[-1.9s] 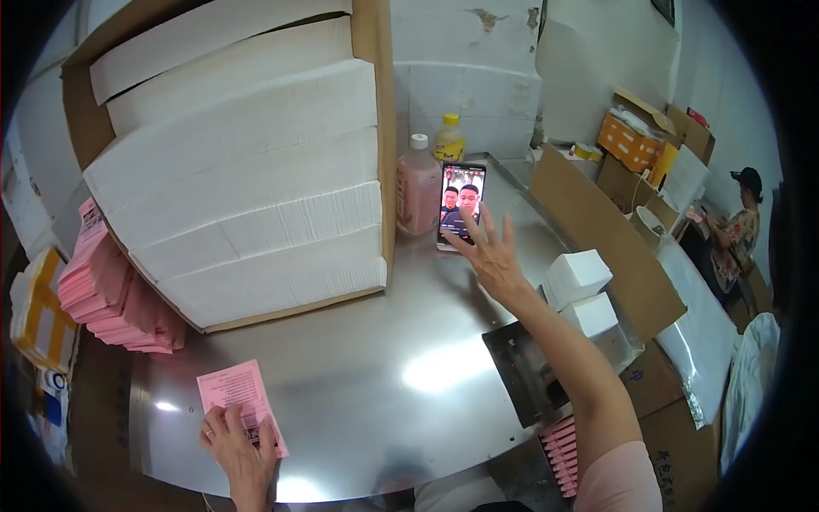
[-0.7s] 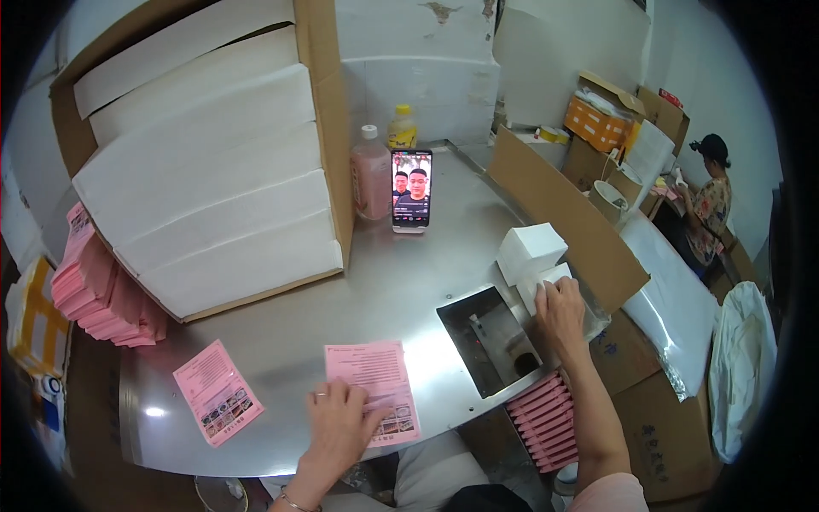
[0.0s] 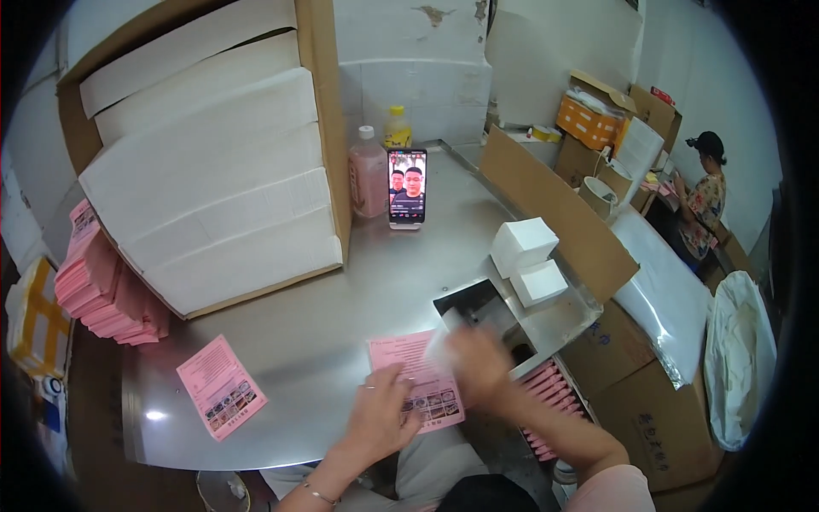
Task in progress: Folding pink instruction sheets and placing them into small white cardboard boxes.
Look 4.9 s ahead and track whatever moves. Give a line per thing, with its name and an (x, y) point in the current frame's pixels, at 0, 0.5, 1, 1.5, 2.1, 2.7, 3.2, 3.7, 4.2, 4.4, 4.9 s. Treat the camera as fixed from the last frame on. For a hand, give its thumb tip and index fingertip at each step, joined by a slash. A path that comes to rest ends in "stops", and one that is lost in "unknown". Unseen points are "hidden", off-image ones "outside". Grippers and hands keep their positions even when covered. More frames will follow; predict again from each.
pink printed pouch: (415, 381) (381, 379) (405, 374) (422, 358) (501, 340) hidden hidden hidden hidden hidden hidden
pink printed pouch: (221, 387) (221, 387) (221, 387) (221, 387) (222, 379) (425, 380) (404, 372) (421, 370) (418, 345) (448, 344) (493, 337)
pink printed pouch: hidden hidden hidden hidden hidden (229, 380) (229, 380) (229, 380) (229, 380) (229, 380) (243, 370)
small wad of white tissues: (444, 342) (384, 377) hidden hidden hidden hidden hidden hidden hidden hidden hidden
small wad of white tissues: hidden hidden (534, 281) (423, 352) hidden hidden hidden hidden hidden hidden hidden
small wad of white tissues: hidden hidden hidden hidden (544, 281) (450, 342) (400, 369) hidden hidden hidden hidden
small wad of white tissues: hidden hidden hidden hidden hidden hidden hidden (535, 285) (418, 340) hidden hidden
left hand: (415, 408)/(407, 387) (405, 403)/(384, 365) (417, 397)/(398, 377) (430, 406)/(432, 356) (212, 403)/(210, 395) (423, 415)/(419, 373) (420, 405)/(404, 366) (420, 396)/(404, 369) (431, 401)/(422, 350) (425, 412)/(423, 368) (263, 402)/(247, 376)
right hand: (464, 375)/(454, 357) (468, 341)/(469, 331) (541, 287)/(539, 283) (425, 370)/(422, 359) (535, 293)/(541, 291) (473, 376)/(463, 356) (481, 336)/(481, 324) (539, 295)/(538, 286) (417, 373)/(408, 349) (447, 342)/(443, 331) (449, 238)/(423, 212)

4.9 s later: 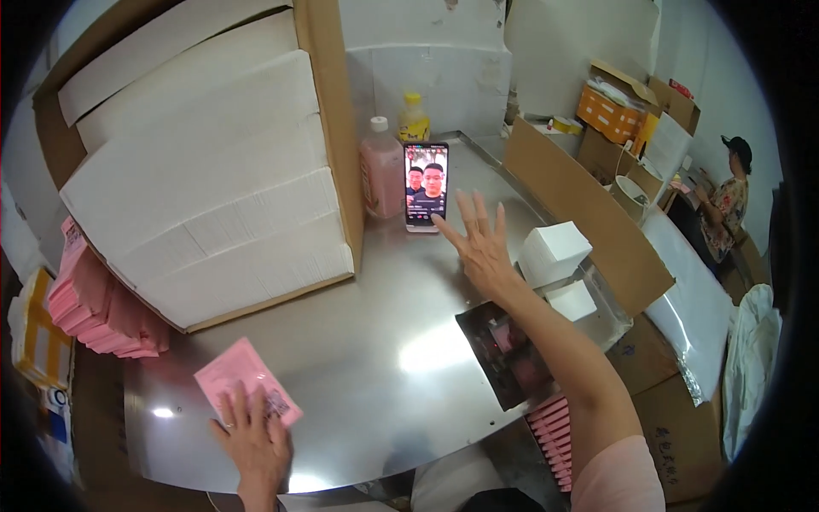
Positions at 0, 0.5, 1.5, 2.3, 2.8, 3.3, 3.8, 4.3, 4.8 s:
pink printed pouch: (247, 390) (253, 392) (253, 392) (443, 400) (424, 392) (432, 386) (438, 382) (453, 385) (500, 362)
stack of white tissues: (554, 252) (554, 252) (554, 252) (554, 252) (554, 252) (563, 289) (570, 289) stops
small wad of white tissues: hidden hidden (551, 233) (473, 332) (419, 388) hidden hidden hidden hidden
small wad of white tissues: hidden hidden hidden hidden hidden hidden (558, 272) (452, 410) hidden
left hand: (270, 421)/(252, 394) (280, 426)/(262, 395) (258, 409)/(252, 408) (445, 432)/(440, 400) (442, 418)/(427, 387) (447, 410)/(430, 384) (458, 414)/(436, 392) (439, 430)/(438, 376) (339, 430)/(348, 426)
right hand: (470, 243)/(443, 215) (521, 286)/(521, 261) (555, 250)/(551, 232) (486, 357)/(479, 328) (498, 322)/(493, 300) (550, 300)/(561, 269) (560, 284)/(559, 278) (451, 444)/(441, 422) (508, 352)/(510, 347)

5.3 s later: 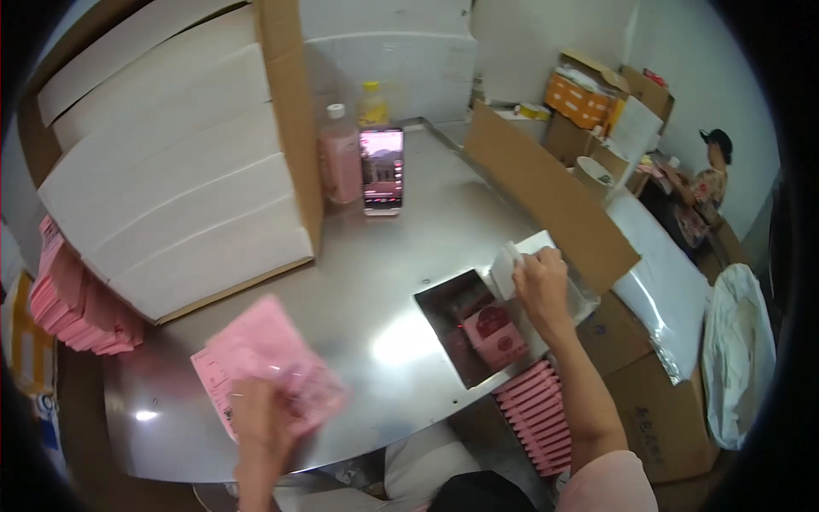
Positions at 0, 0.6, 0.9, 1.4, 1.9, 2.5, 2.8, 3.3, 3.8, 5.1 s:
pink printed pouch: (276, 367) (385, 374) (374, 370) (394, 370) (403, 358) (490, 331) (490, 331) hidden hidden hidden
pink printed pouch: (228, 388) (228, 388) (228, 388) (228, 388) (228, 388) (242, 381) (314, 376) (412, 386) (414, 382) (396, 377)
small wad of white tissues: (517, 255) (389, 387) (380, 362) hidden hidden hidden hidden hidden hidden hidden
small wad of white tissues: hidden hidden hidden (514, 253) (404, 346) hidden hidden hidden hidden hidden
small wad of white tissues: hidden hidden hidden hidden hidden hidden (518, 258) (561, 234) (509, 258) hidden
left hand: (287, 405)/(289, 392) (408, 413)/(375, 360) (403, 397)/(381, 357) (406, 391)/(386, 367) (418, 402)/(405, 348) (251, 397)/(243, 386) (319, 391)/(320, 382) (396, 410)/(391, 376) (395, 408)/(391, 377) (421, 403)/(388, 379)
right hand: (519, 266)/(522, 262) (404, 392)/(389, 369) (438, 349)/(434, 343) (517, 267)/(516, 258) (401, 373)/(394, 354) (514, 273)/(520, 267) (522, 271)/(523, 256) (552, 266)/(555, 229) (513, 271)/(514, 260) (509, 274)/(513, 277)

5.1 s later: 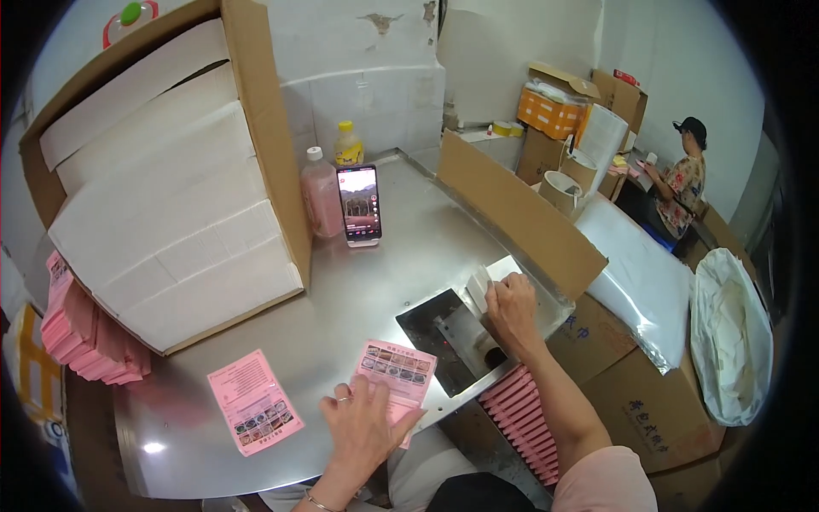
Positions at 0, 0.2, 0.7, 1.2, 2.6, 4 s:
pink printed pouch: (388, 390) (402, 388) (411, 356) (469, 346) hidden hidden
pink printed pouch: (255, 402) (255, 402) (255, 402) (254, 404) (373, 385) (389, 385)
left hand: (413, 413)/(381, 392) (412, 416)/(392, 390) (401, 415)/(398, 375) (254, 419)/(252, 412) (387, 403)/(380, 401) (407, 407)/(379, 382)
right hand: (488, 289)/(493, 291) (494, 299)/(493, 280) (403, 360)/(401, 344) (486, 298)/(490, 288) (510, 272)/(511, 265) (502, 295)/(500, 284)

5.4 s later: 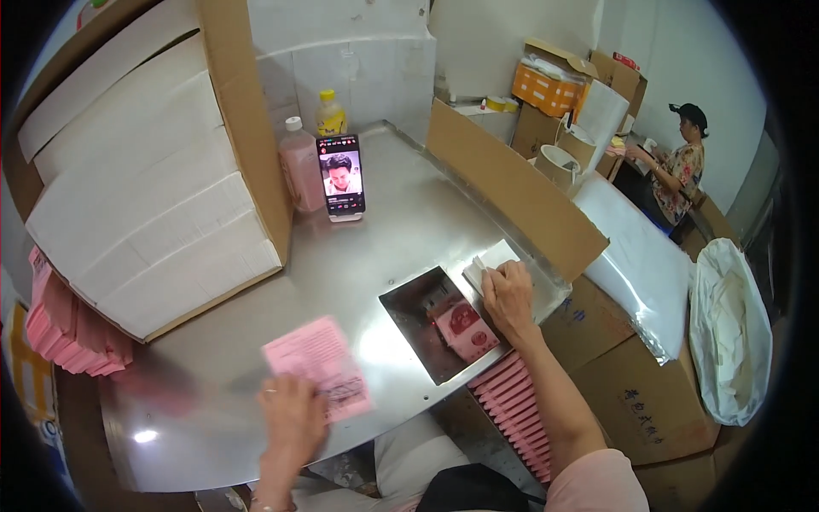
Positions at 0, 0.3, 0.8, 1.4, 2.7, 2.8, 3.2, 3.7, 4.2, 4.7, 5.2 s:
pink printed pouch: (317, 374) (369, 379) (362, 352) (319, 373) (280, 396) stops
long block of white tissues: (125, 161) (125, 161) (125, 161) (125, 161) (125, 161) (125, 161) (125, 161) (125, 161) (122, 166) (95, 195) (347, 258)
small wad of white tissues: (484, 268) (500, 258) hidden hidden hidden hidden hidden hidden hidden hidden hidden
left hand: (293, 396)/(289, 389) (363, 402)/(359, 391) (381, 393)/(341, 350) (343, 400)/(312, 384) (131, 279)/(85, 270) (108, 251)/(66, 249) (84, 230)/(48, 233) (76, 227)/(46, 215) (94, 222)/(64, 187) (78, 282)/(34, 278) (311, 328)/(267, 296)
right hand: (487, 280)/(489, 275) (495, 279)/(493, 262) (355, 380)/(352, 367) (499, 299)/(503, 281) (226, 160)/(247, 99) (224, 142)/(250, 86) (232, 130)/(253, 87) (216, 129)/(240, 99) (162, 155)/(182, 98) (161, 195)/(184, 130) (417, 252)/(428, 220)

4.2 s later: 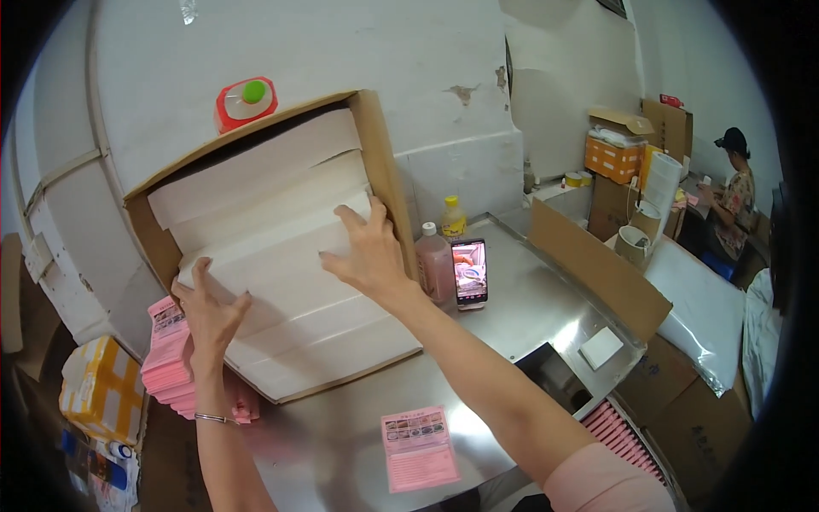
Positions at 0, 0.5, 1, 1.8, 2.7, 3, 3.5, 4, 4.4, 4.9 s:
long block of white tissues: (279, 256) (270, 284) (472, 339) (457, 338) (459, 345) (457, 347) (441, 356) (439, 356) (432, 365) (422, 358)
left hand: (240, 298)/(203, 260) (236, 352)/(180, 341) (443, 396)/(406, 371) (419, 391)/(381, 357) (424, 396)/(403, 375) (419, 397)/(398, 374) (400, 386)/(356, 369) (409, 382)/(378, 358) (396, 381)/(370, 368) (441, 368)/(379, 368)
right hand: (325, 253)/(343, 206) (341, 292)/(367, 243) (526, 331)/(534, 303) (511, 318)/(521, 283) (518, 345)/(521, 317) (515, 344)/(521, 316) (549, 331)/(541, 306) (477, 369)/(482, 338) (551, 328)/(537, 307) (446, 384)/(450, 347)

